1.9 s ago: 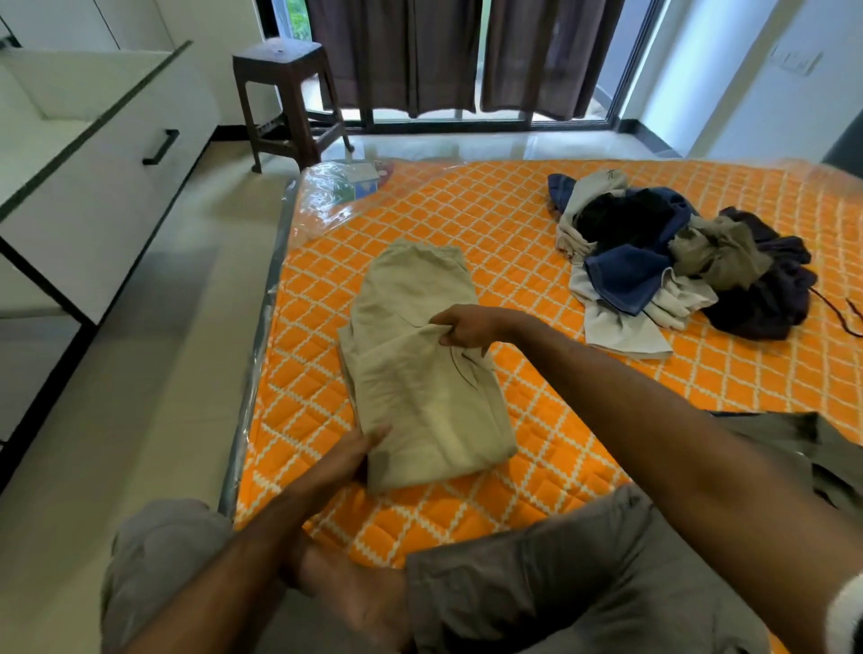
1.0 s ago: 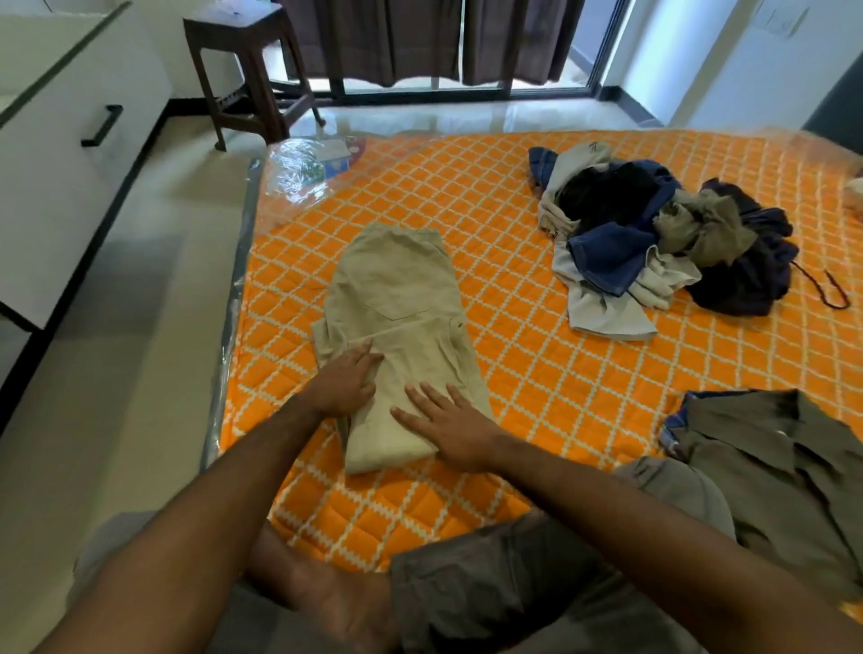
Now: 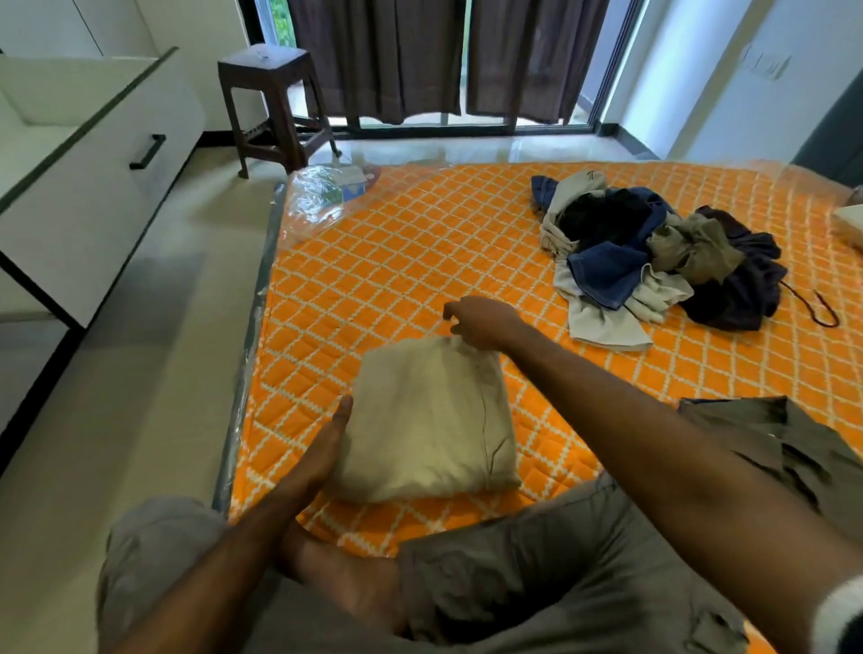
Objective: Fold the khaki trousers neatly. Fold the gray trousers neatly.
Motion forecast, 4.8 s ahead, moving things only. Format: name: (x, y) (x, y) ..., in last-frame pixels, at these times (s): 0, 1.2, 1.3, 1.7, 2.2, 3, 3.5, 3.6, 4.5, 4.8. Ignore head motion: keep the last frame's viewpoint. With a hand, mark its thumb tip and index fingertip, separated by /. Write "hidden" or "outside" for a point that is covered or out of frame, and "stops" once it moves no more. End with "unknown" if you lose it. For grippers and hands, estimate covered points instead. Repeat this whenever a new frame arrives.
light khaki trousers: (425, 418) (405, 388) (401, 389) (415, 372) (663, 309) (702, 325) stops
gray-brown trousers: (696, 248) (696, 248) (696, 248) (696, 248) (696, 248) (696, 248) (679, 237) (689, 209) outside outside
left hand: (357, 397)/(373, 408) (379, 375)/(374, 357) (365, 389)/(333, 367) (378, 348)/(382, 348) (639, 302)/(620, 284) (602, 303)/(613, 267) (606, 304)/(597, 292) (616, 286)/(601, 277) outside outside
right hand: (452, 329)/(447, 317) (449, 360)/(444, 391) (438, 365)/(444, 391) (438, 353)/(454, 347) (683, 296)/(685, 291) (689, 276)/(720, 272) (695, 247)/(695, 247) (711, 200)/(710, 198) unknown

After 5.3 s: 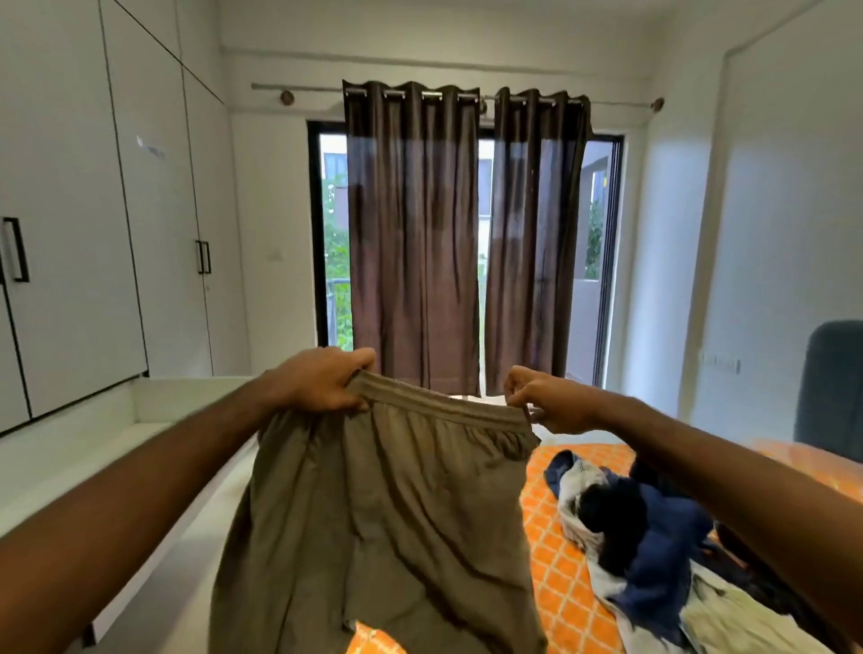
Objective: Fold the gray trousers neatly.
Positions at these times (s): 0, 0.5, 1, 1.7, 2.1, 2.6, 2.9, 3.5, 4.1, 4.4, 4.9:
gray-brown trousers: (384, 519) (408, 533) (428, 559) (454, 577) (479, 578) (503, 613) (458, 622) (447, 616) (448, 430) (472, 297) (479, 147)
left hand: (372, 404)/(364, 378) (387, 407)/(380, 406) (409, 461)/(394, 452) (424, 445)/(427, 439) (430, 470)/(431, 467) (489, 523)/(461, 517) (453, 506)/(435, 500) (417, 491)/(408, 468) (396, 264)/(398, 256) (430, 4)/(418, 10) outside
right hand: (527, 424)/(513, 427) (523, 376)/(537, 377) (511, 394)/(518, 383) (513, 465)/(504, 457) (531, 456)/(525, 444) (537, 514)/(539, 507) (514, 589)/(529, 582) (502, 499)/(503, 489) (519, 274)/(526, 258) (588, 23)/(596, 5) outside

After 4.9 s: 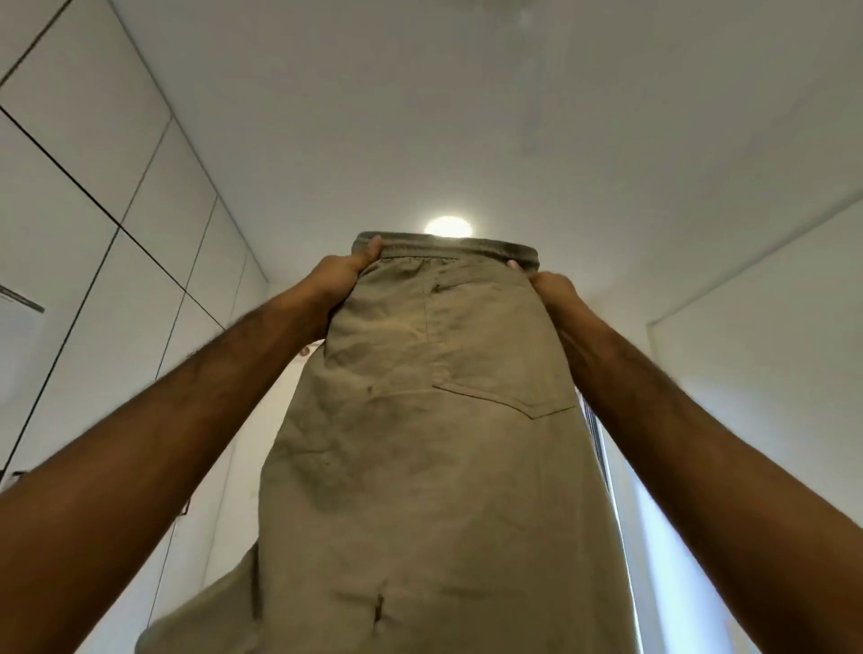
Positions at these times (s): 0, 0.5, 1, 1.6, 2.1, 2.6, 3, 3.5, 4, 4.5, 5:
gray-brown trousers: (431, 472) outside outside outside outside outside outside outside outside outside outside
left hand: (386, 234)/(394, 270) (379, 575)/(386, 587) outside outside outside outside outside unknown
right hand: (512, 260)/(505, 278) (486, 604)/(478, 592) outside outside outside outside outside unknown

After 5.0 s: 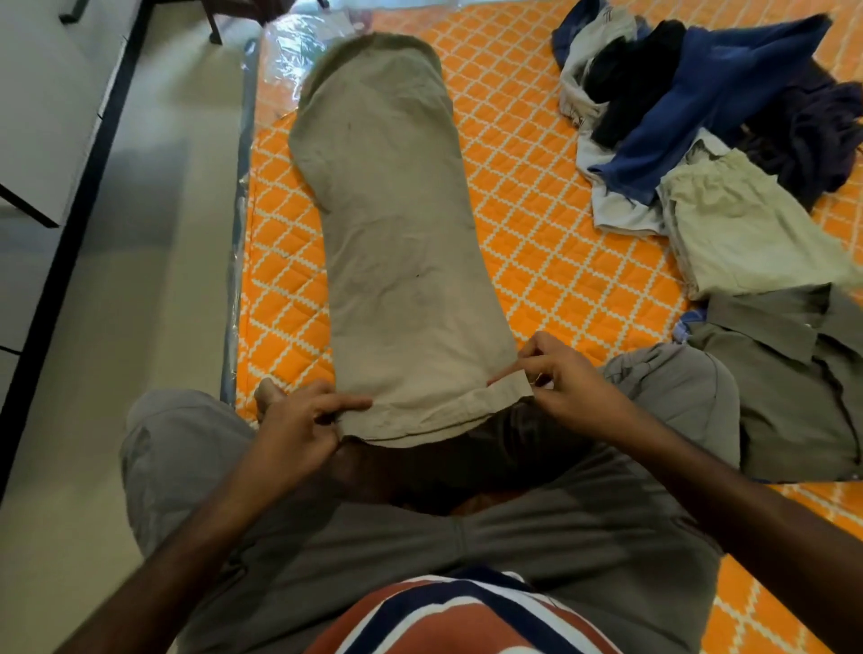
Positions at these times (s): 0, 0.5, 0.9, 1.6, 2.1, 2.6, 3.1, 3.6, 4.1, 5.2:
gray-brown trousers: (402, 243) (399, 252) (392, 200) (386, 196) (386, 182) (398, 143) (428, 125) (440, 154) (417, 231) (401, 169)
left hand: (337, 423)/(368, 398) (358, 427)/(368, 424) (334, 207)/(344, 215) (371, 347)/(348, 328) (355, 310)/(337, 270) (327, 237)/(316, 199) (332, 152)/(326, 105) (338, 207)/(331, 195) (353, 286)/(351, 283) (340, 100)/(343, 112)
right hand: (503, 386)/(487, 377) (513, 381)/(487, 387) (463, 199)/(453, 201) (433, 300)/(457, 306) (458, 296)/(469, 295) (501, 208)/(506, 219) (497, 142)/(518, 105) (542, 158)/(539, 146) (494, 270)/(509, 285) (436, 73)/(424, 90)

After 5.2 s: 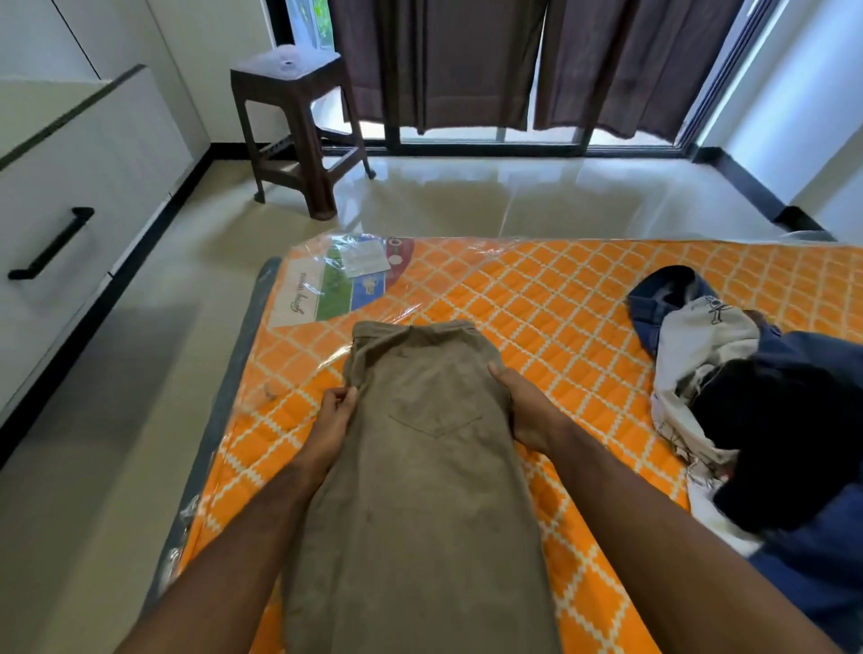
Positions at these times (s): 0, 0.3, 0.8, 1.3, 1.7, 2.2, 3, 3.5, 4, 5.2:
gray-brown trousers: (425, 499) (423, 487) (417, 519) hidden hidden hidden hidden hidden hidden hidden
left hand: (352, 389)/(356, 396) (365, 398)/(351, 389) (340, 319)/(352, 300) unknown
right hand: (486, 367)/(467, 377) (475, 388)/(470, 391) (500, 391)/(492, 357) unknown

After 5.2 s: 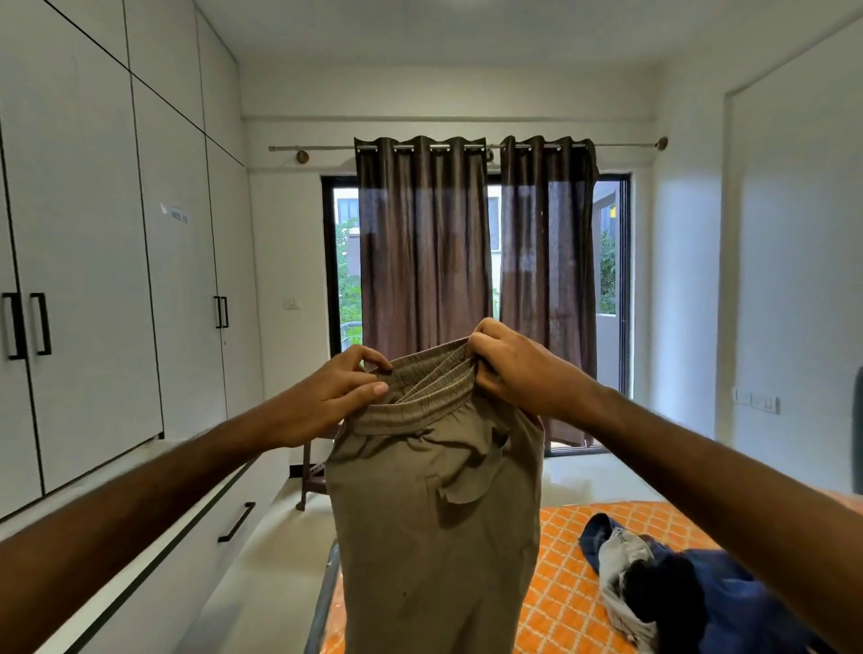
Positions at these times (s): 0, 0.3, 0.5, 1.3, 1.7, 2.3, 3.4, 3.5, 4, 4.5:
gray-brown trousers: (434, 512) (440, 516) (442, 519) (423, 492) (430, 440) (458, 320) (441, 587) (442, 649) outside outside
left hand: (382, 389)/(394, 400) (389, 440)/(400, 407) (384, 421)/(401, 402) (364, 378)/(368, 382) (368, 275)/(369, 279) (364, 88)/(330, 24) (398, 410)/(408, 385) (400, 471)/(410, 447) (375, 628)/(399, 617) (431, 627)/(393, 622)
right hand: (462, 366)/(466, 361) (459, 369)/(460, 366) (469, 377)/(468, 374) (476, 373)/(477, 351) (490, 273)/(468, 261) (526, 19)/(510, 12) (506, 419)/(507, 395) (507, 488)/(506, 461) outside outside/(497, 650)

